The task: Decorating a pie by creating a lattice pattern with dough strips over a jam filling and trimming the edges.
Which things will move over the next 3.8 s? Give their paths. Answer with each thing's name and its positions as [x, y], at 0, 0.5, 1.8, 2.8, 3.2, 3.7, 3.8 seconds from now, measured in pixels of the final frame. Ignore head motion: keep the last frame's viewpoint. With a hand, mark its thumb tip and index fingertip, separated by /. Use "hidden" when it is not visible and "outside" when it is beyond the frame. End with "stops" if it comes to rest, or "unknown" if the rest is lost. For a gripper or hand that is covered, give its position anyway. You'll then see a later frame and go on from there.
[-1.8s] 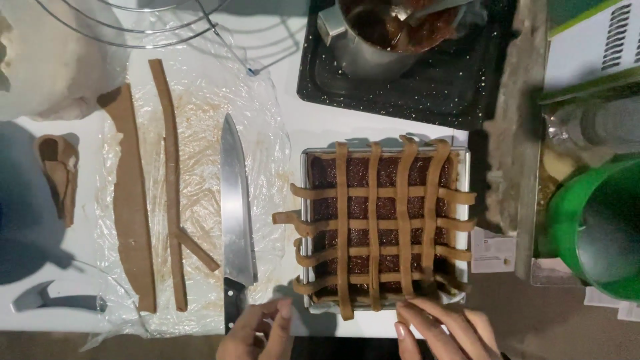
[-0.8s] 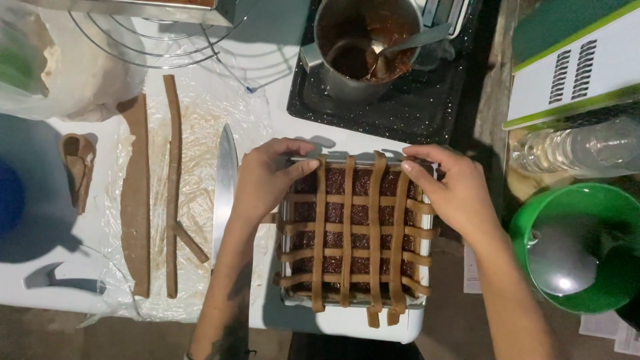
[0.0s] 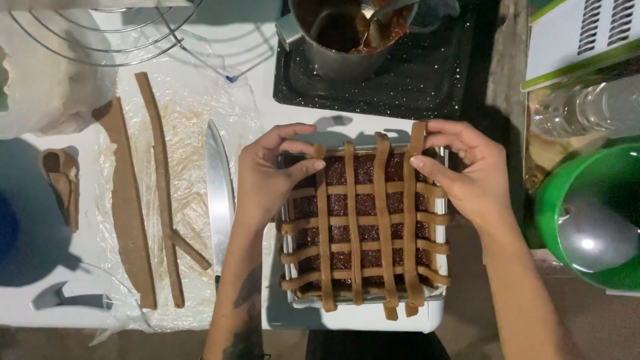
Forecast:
black-handled chef's knife: [220, 210] [220, 210] [220, 210] [187, 256] [195, 240] [213, 241] [213, 241]
left hand: [322, 164]/[314, 128] [325, 164]/[321, 129] [216, 233]/[199, 216] [218, 316]/[191, 316] [217, 308]/[190, 310] [231, 300]/[181, 298] [225, 309]/[166, 307]
right hand: [414, 162]/[425, 126] [412, 159]/[416, 147] [435, 185]/[458, 132] outside/[349, 343] outside/[358, 345] outside/[383, 339] outside/[393, 344]

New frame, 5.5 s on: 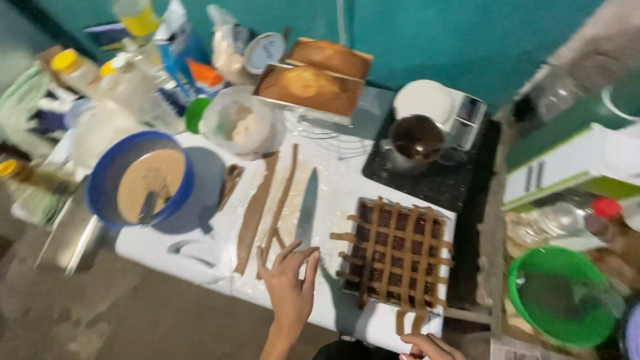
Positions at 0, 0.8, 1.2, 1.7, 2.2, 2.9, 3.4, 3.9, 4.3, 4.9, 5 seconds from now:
blue-handled paring knife: hidden hidden hidden hidden hidden [81, 182] [34, 236] [75, 308] [165, 355] [421, 301] [448, 273]
striped dish cloth: [35, 203] [35, 203] [35, 203] [35, 203] [33, 203] outside [11, 187] outside hidden hidden hidden
left hand: [320, 255]/[319, 253] [281, 321]/[283, 318] [125, 354]/[105, 337] [60, 297]/[56, 291] [65, 220]/[62, 227] outside/[15, 229] [22, 208]/[17, 191] outside [79, 235]/[81, 224] [315, 190]/[320, 189] [342, 183]/[346, 184]

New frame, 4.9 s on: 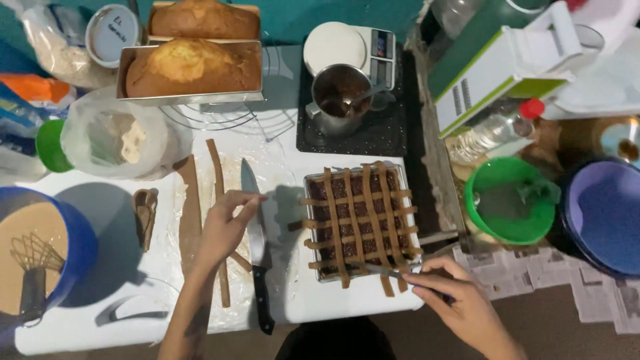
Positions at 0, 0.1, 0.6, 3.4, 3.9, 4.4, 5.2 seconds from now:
blue-handled paring knife: [400, 276] [416, 238] [365, 184] hidden hidden [404, 204] [425, 207]
left hand: [255, 200]/[261, 197] [283, 182]/[287, 180] [320, 164]/[312, 160] [330, 169]/[324, 173] [331, 169]/[327, 174] [328, 169]/[326, 168] [346, 167]/[337, 171]
right hand: [416, 294]/[407, 276] [420, 249]/[411, 231] [382, 192]/[378, 184] unknown

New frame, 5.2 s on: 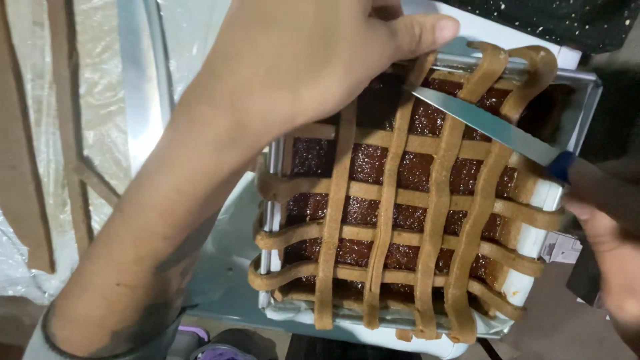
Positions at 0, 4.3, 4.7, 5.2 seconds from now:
blue-handled paring knife: [520, 142] [545, 156] [557, 185] [635, 256]
short straight dough offcut: [424, 64] [234, 61] stops
wide dough offcut: [489, 62] [518, 40] outside [185, 108]
left hand: [452, 19]/[405, 27] [512, 59]/[479, 56] [433, 58]/[408, 30] [189, 140]/[167, 111]
right hand: [584, 214]/[567, 220] [597, 240]/[587, 227] [611, 271]/[606, 258] outside

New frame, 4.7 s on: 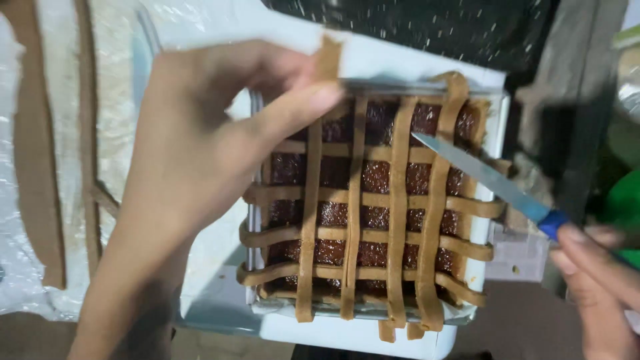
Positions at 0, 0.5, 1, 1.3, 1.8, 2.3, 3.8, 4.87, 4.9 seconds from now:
blue-handled paring knife: [510, 194] [575, 276] [564, 242] [565, 215] [603, 250] [558, 195] [549, 129] [551, 148] [551, 148]
wide dough offcut: [327, 60] [192, 132] [198, 134] stops
long bent dough offcut: [455, 88] [455, 88] [455, 88] [455, 88] [477, 86] [477, 59] [481, 51] [483, 46] [484, 43]
left hand: [322, 99]/[315, 83] [187, 165]/[173, 145] [327, 113]/[317, 100] [458, 99]/[412, 75] [458, 96]/[426, 67] [480, 35]/[430, 39] [479, 79]/[457, 76] [482, 73]/[463, 79] [482, 71]/[463, 79]
right hand: [564, 268]/[561, 257] [611, 315]/[625, 307] [599, 271]/[608, 264] [596, 259]/[602, 253] [619, 271]/[636, 268] [613, 244]/[615, 231] [608, 183]/[597, 167] [593, 204]/[591, 200] [592, 205]/[590, 199]

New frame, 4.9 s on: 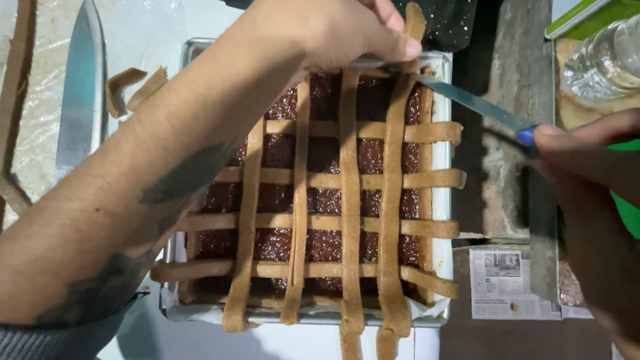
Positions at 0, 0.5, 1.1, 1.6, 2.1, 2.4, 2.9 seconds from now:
blue-handled paring knife: [490, 112] [501, 133] [341, 288] [81, 271] [101, 229] stops
long bent dough offcut: [414, 28] [404, 13] [86, 168] [53, 155] stops
left hand: [414, 50]/[398, 60] [409, 17]/[375, 37] [56, 194]/[55, 175] [50, 268]/[56, 252] [95, 247]/[92, 226] [244, 246]/[236, 194] [256, 264]/[258, 233]
right hand: [541, 170]/[538, 164] [550, 191]/[553, 185] [418, 305]/[407, 263] [145, 297]/[171, 280] unknown

